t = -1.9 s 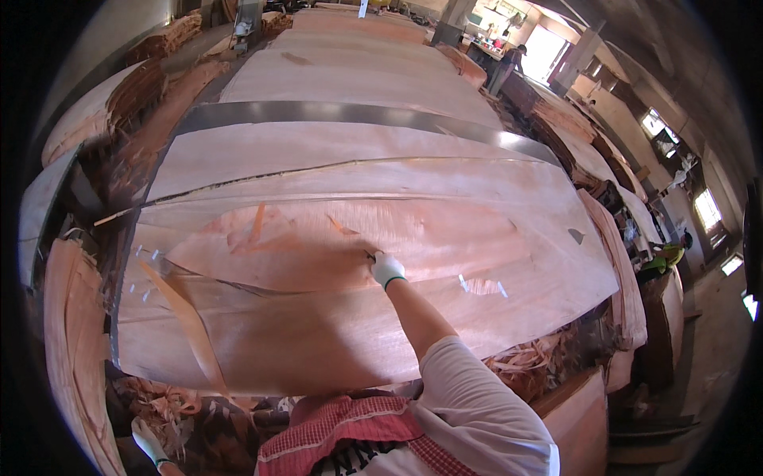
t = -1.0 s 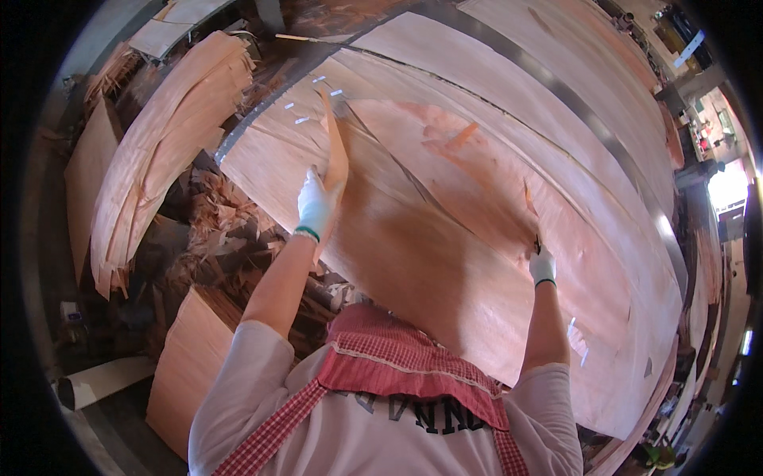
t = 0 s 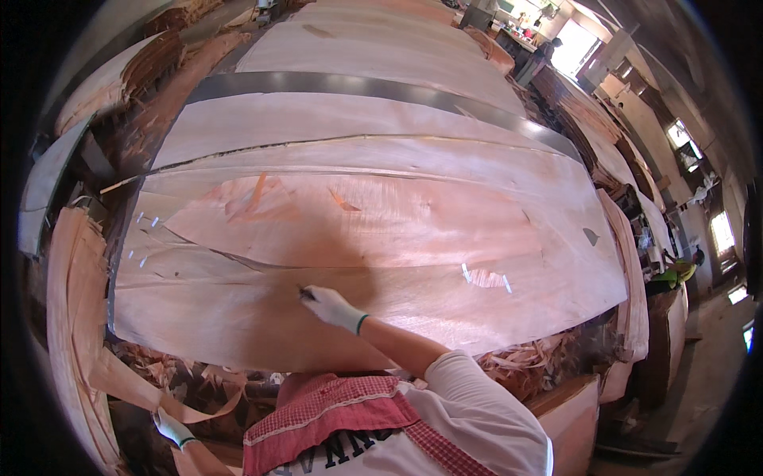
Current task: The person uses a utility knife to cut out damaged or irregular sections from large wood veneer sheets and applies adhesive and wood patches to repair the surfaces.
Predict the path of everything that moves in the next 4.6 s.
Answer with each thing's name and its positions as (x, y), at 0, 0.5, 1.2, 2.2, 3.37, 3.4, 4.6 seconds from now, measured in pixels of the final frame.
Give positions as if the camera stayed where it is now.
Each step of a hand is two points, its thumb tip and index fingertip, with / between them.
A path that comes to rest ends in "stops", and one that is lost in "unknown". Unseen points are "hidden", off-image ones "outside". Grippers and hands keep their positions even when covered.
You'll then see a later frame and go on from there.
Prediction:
black utility knife: (306, 293) (306, 292) (335, 309) outside (388, 19) (387, 18) (457, 429)
long narrow veneer strip: (155, 399) (158, 382) hidden hidden hidden hidden hidden
long white tape strip: hidden hidden outside hidden outside outside (400, 409)
left hand: (158, 403)/(156, 401) (121, 344)/(112, 341) outside outside unknown
right hand: (308, 295)/(309, 292) (299, 295)/(303, 294) (324, 304)/(329, 308) outside outside outside (424, 436)/(413, 415)

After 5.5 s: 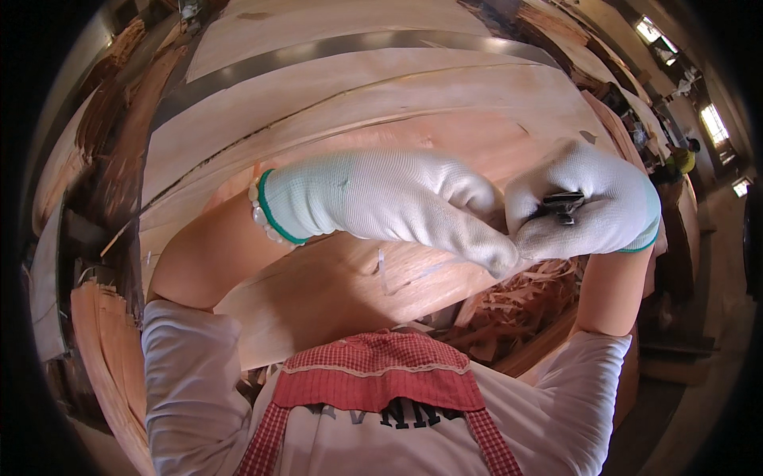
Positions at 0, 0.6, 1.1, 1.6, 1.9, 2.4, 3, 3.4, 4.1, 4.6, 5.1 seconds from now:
black utility knife: (563, 202) (406, 188) (274, 365) (224, 304) (225, 292) (214, 278) (215, 279) (251, 250) (303, 275) (323, 293) (323, 292)
long white tape strip: (505, 248) (374, 148) (210, 365) (219, 312) (211, 292) (203, 277) (202, 277) (234, 278) (266, 267) (307, 271) (308, 275)
left hand: (500, 266)/(487, 266) (366, 170)/(378, 154) (168, 357)/(170, 343) (181, 296)/(181, 296) (188, 272)/(186, 272) (184, 247)/(181, 247) (186, 251)/(178, 243) (187, 254)/(179, 243) (275, 268)/(272, 254) (294, 256)/(293, 238) (295, 260)/(305, 248)
right hand: (521, 254)/(522, 243) (384, 201)/(381, 177) (265, 380)/(261, 372) (219, 310)/(222, 311) (218, 296)/(222, 298) (206, 280)/(211, 285) (206, 281)/(212, 285) (230, 230)/(238, 235) (291, 252)/(292, 253) (311, 261)/(311, 270) (309, 262)/(310, 271)

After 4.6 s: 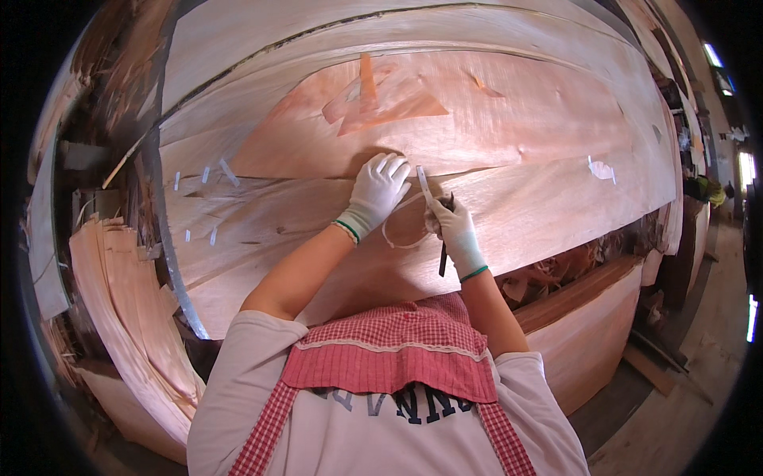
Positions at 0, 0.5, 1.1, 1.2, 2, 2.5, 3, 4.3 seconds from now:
black utility knife: (446, 238) (446, 237) (631, 209) (548, 189) (439, 239) (415, 222) (423, 222) (417, 212)
long white tape strip: (426, 208) (426, 213) (546, 204) (518, 199) (481, 238) (474, 237) (477, 237) (473, 230)
left hand: (408, 186)/(409, 164) (409, 192)/(423, 179) (381, 188)/(382, 161) (375, 191)/(375, 161) (375, 209)/(376, 203) (373, 184)/(377, 164) (374, 187)/(384, 178) (374, 182)/(387, 159)
right hand: (434, 198)/(431, 207) (431, 198)/(430, 209) (621, 193)/(623, 185) (540, 183)/(537, 182) (419, 202)/(422, 209) (399, 179)/(399, 181) (410, 181)/(409, 185) (396, 173)/(399, 178)

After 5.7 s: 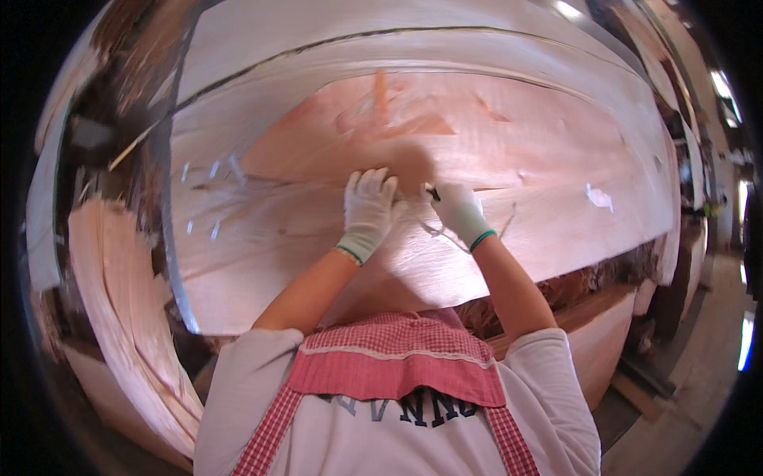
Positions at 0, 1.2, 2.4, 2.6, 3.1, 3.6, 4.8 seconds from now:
black utility knife: (434, 194) (664, 287) (655, 231) (637, 224) (622, 212) (683, 201) (524, 170)
long white tape strip: (451, 237) (663, 276) (649, 208) (629, 204) (622, 193) (677, 201) (496, 153)
left hand: (403, 203)/(394, 180) (612, 239)/(617, 213) (646, 178)/(644, 177) (625, 174)/(623, 171) (624, 169)/(627, 160) (630, 165)/(631, 157) (458, 108)/(451, 108)
right hand: (428, 194)/(435, 192) (662, 279)/(666, 276) (655, 212)/(650, 216) (636, 204)/(632, 209) (623, 191)/(620, 195) (681, 196)/(681, 194) (502, 150)/(503, 158)

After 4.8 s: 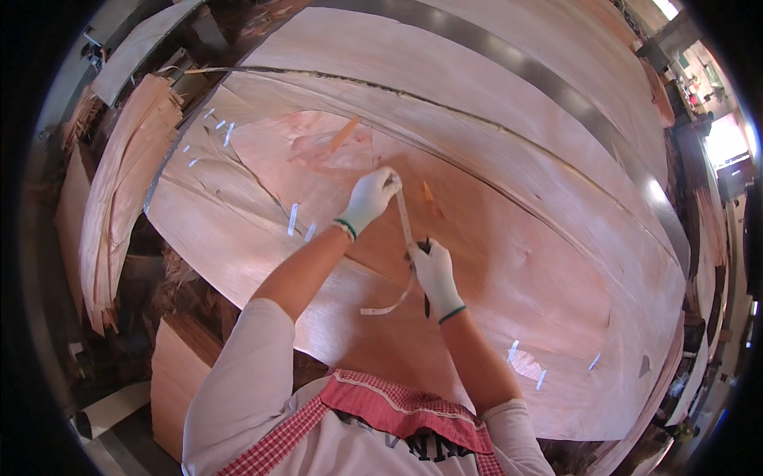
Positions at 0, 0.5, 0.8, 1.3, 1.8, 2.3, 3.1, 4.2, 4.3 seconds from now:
black utility knife: (427, 277) (419, 233) (453, 175) (549, 300) (539, 284) (575, 286) (611, 291) (514, 397) (513, 401)
long white tape strip: (409, 244) (412, 207) (450, 215) (523, 293) (535, 259) (547, 279) (580, 305) (537, 372) (537, 374)
left hand: (400, 183)/(396, 181) (410, 153)/(406, 133) (404, 156)/(400, 132) (519, 197)/(525, 184) (528, 227)/(541, 218) (552, 240)/(562, 235) (598, 285)/(611, 285) (530, 355)/(546, 350) (531, 356)/(547, 350)
right hand: (412, 243)/(413, 253) (413, 197)/(413, 207) (438, 183)/(444, 194) (554, 262)/(549, 264) (548, 251)/(543, 252) (574, 260)/(570, 268) (606, 288)/(605, 294) (533, 371)/(526, 375) (535, 377)/(529, 380)

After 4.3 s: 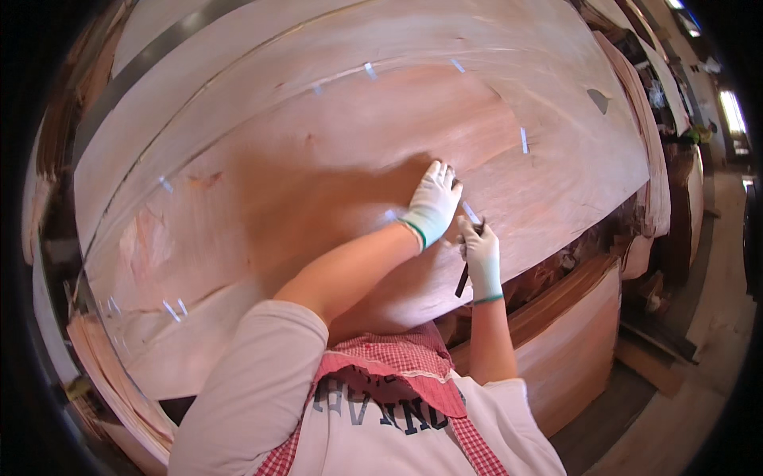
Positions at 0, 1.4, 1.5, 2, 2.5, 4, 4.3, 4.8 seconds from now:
black utility knife: (469, 259) (375, 224) (389, 200) (351, 276) (180, 275) (136, 222) (168, 208) (164, 228)
long white tape strip: (469, 212) (356, 240) (365, 221) (295, 264) (153, 290) (119, 238) stops
left hand: (444, 201)/(456, 179) (351, 258)/(336, 229) (350, 255)/(336, 229) (159, 261)/(151, 256) (130, 243)/(124, 239) (128, 247)/(122, 235) (117, 250)/(113, 241) (147, 252)/(133, 238)
right hand: (466, 217)/(465, 225) (368, 228)/(375, 221) (376, 209)/(387, 206) (321, 250)/(324, 247) (171, 280)/(182, 275) (138, 233)/(145, 225) (163, 223)/(170, 208) (164, 238)/(164, 227)

